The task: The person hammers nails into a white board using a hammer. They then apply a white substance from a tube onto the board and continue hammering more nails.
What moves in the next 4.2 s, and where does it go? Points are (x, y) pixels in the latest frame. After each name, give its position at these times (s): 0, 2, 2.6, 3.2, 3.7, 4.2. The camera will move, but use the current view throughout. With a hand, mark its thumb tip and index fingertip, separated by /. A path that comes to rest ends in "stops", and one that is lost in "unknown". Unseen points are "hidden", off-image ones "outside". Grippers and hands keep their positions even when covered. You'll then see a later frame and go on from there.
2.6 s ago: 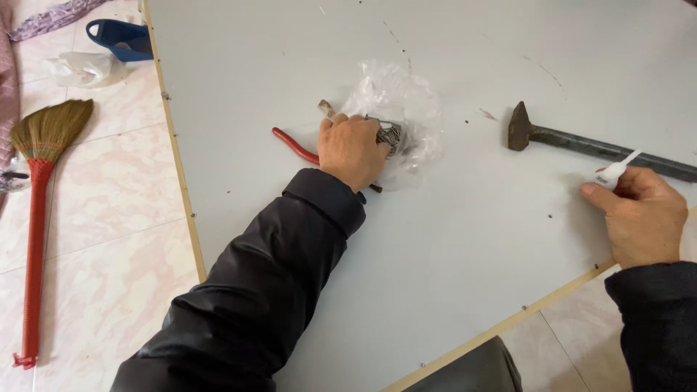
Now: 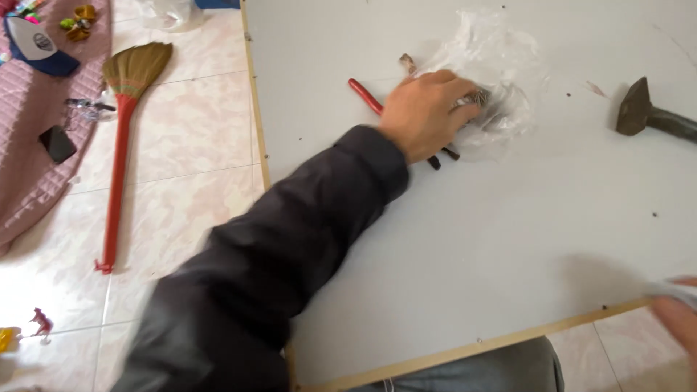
small white glue bottle: (675, 292) (601, 221) (602, 202) (488, 77) outside outside
left hand: (476, 103)/(473, 99) (369, 87)/(352, 48) (373, 88)/(359, 48) (363, 61)/(352, 39) outside/(263, 1) (209, 0)/outside
right hand: (655, 298)/(663, 286) (566, 248)/(582, 251) (565, 239)/(583, 242) (461, 146)/(463, 170) (277, 86)/(287, 76) (221, 34)/(249, 25)

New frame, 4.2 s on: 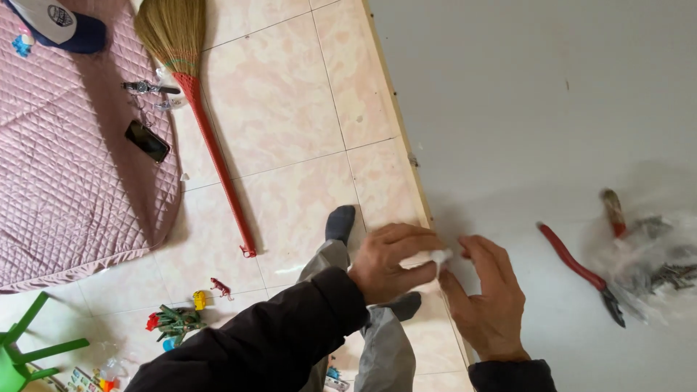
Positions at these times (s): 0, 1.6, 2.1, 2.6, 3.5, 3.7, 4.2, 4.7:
small white glue bottle: (433, 258) (344, 117) (342, 118) (334, 117) hidden hidden hidden hidden
left hand: (442, 257)/(442, 246) (350, 125)/(344, 123) (351, 126)/(343, 117) (332, 155)/(320, 149) (633, 252)/(643, 248) (687, 283)/outside (695, 225)/outside (642, 121)/(664, 79)

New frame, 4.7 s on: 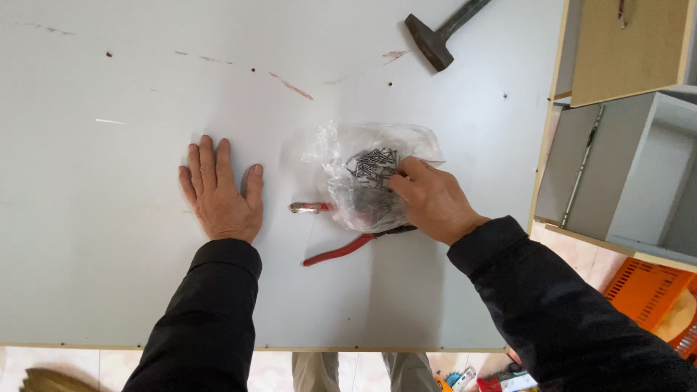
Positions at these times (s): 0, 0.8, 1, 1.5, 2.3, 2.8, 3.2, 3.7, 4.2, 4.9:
dark metal hammer: (455, 22) (455, 22) (455, 22) (455, 22) (455, 22) (455, 22) (455, 22) (453, 22) (477, 66) (423, 93)
small steel nail: hidden (407, 80) (395, 81) (393, 79) (390, 75) (390, 78) stops
right hand: (403, 187)/(397, 189) (416, 83)/(406, 72) (407, 78)/(396, 66) (409, 79)/(389, 79) (391, 77)/(392, 73) (390, 73)/(403, 80) (386, 77)/(400, 81) (483, 40)/(458, 10) (477, 83)/(489, 65) (424, 110)/(432, 91)

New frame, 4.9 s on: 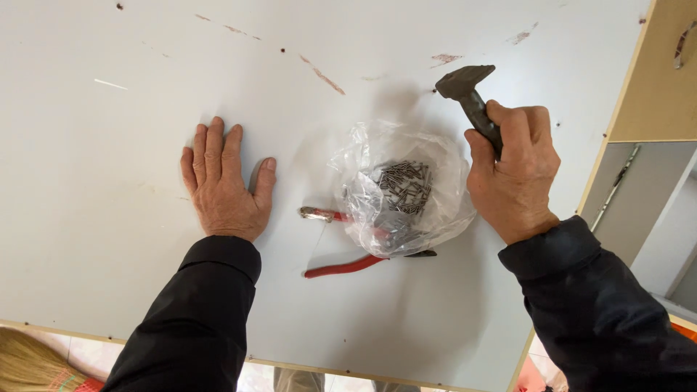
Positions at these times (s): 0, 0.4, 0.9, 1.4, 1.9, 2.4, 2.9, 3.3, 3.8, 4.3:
dark metal hammer: (476, 110) (470, 107) (469, 110) (486, 109) (489, 120) (479, 121) (476, 119) (488, 95) (475, 105) (493, 123)
right hand: (472, 129)/(487, 109) (470, 127)/(485, 106) (472, 123)/(485, 103) (478, 129)/(494, 112) (488, 140)/(501, 118) (483, 130)/(491, 109) (479, 126)/(487, 104) (484, 117)/(495, 92) (472, 120)/(483, 94) (490, 142)/(497, 130)

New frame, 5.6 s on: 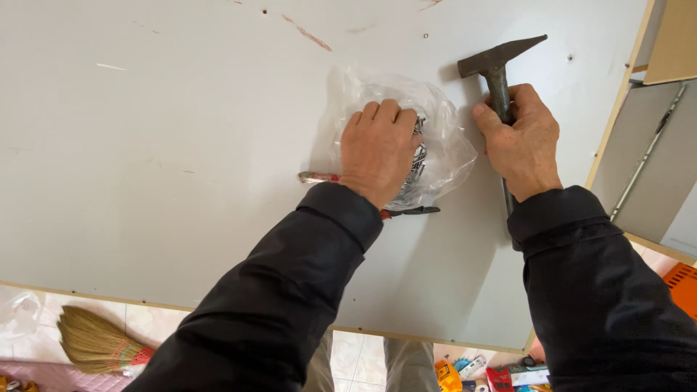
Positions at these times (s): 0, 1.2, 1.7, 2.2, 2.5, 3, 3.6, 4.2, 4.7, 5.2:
dark metal hammer: (499, 90) (497, 90) (496, 89) (495, 89) (494, 90) (494, 95) (498, 95) (496, 94) (490, 97) (356, 11)
small steel nail: hidden hidden hidden hidden hidden hidden (239, 16) (252, 7) stops
small bunch of nails: hidden hidden hidden (401, 136) hidden hidden hidden hidden hidden (244, 35)
left hand: (413, 141)/(406, 128) (414, 139)/(410, 126) (410, 137)/(401, 136) (402, 136)/(396, 131) (345, 91)/(348, 80) (256, 47)/(268, 38) (231, 16)/(241, 7) (246, 9)/(258, 2) (252, 10)/(255, 3) (255, 12)/(257, 7)
right hand: (482, 104)/(489, 104) (477, 106)/(487, 107) (478, 105)/(487, 106) (478, 104)/(487, 108) (476, 104)/(485, 106) (474, 106)/(482, 107) (478, 109)/(488, 111) (476, 107)/(486, 110) (474, 121)/(482, 111) (376, 52)/outside

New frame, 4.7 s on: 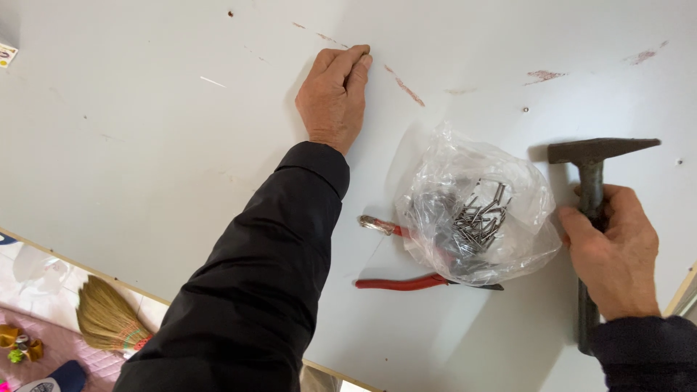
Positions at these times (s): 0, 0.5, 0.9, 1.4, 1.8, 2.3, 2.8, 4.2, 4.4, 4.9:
dark metal hammer: (591, 186) (481, 85) (397, 59) (393, 69) (395, 68) (395, 64) (401, 65) (386, 72) (385, 66) (385, 58)
small steel nail: (369, 53) (363, 55) (358, 57) (354, 59) (351, 60) (349, 59) (343, 63) stops
small bunch of nails: hidden (348, 79) (349, 80) (349, 80) (350, 78) (351, 77) (346, 79) (330, 113) (329, 108) (325, 109)
left hand: (364, 59)/(367, 52) (365, 61)/(368, 56) (364, 62)/(368, 57) (362, 65)/(368, 56) (362, 67)/(366, 62) (362, 65)/(365, 62) (359, 73)/(359, 57) (345, 97)/(330, 111) stops
right hand: (568, 208)/(577, 198) (493, 127)/(496, 76) (419, 98)/(411, 51) (417, 102)/(409, 60) (417, 103)/(409, 61) (414, 103)/(407, 64) (422, 103)/(416, 65) (409, 99)/(403, 64) stops

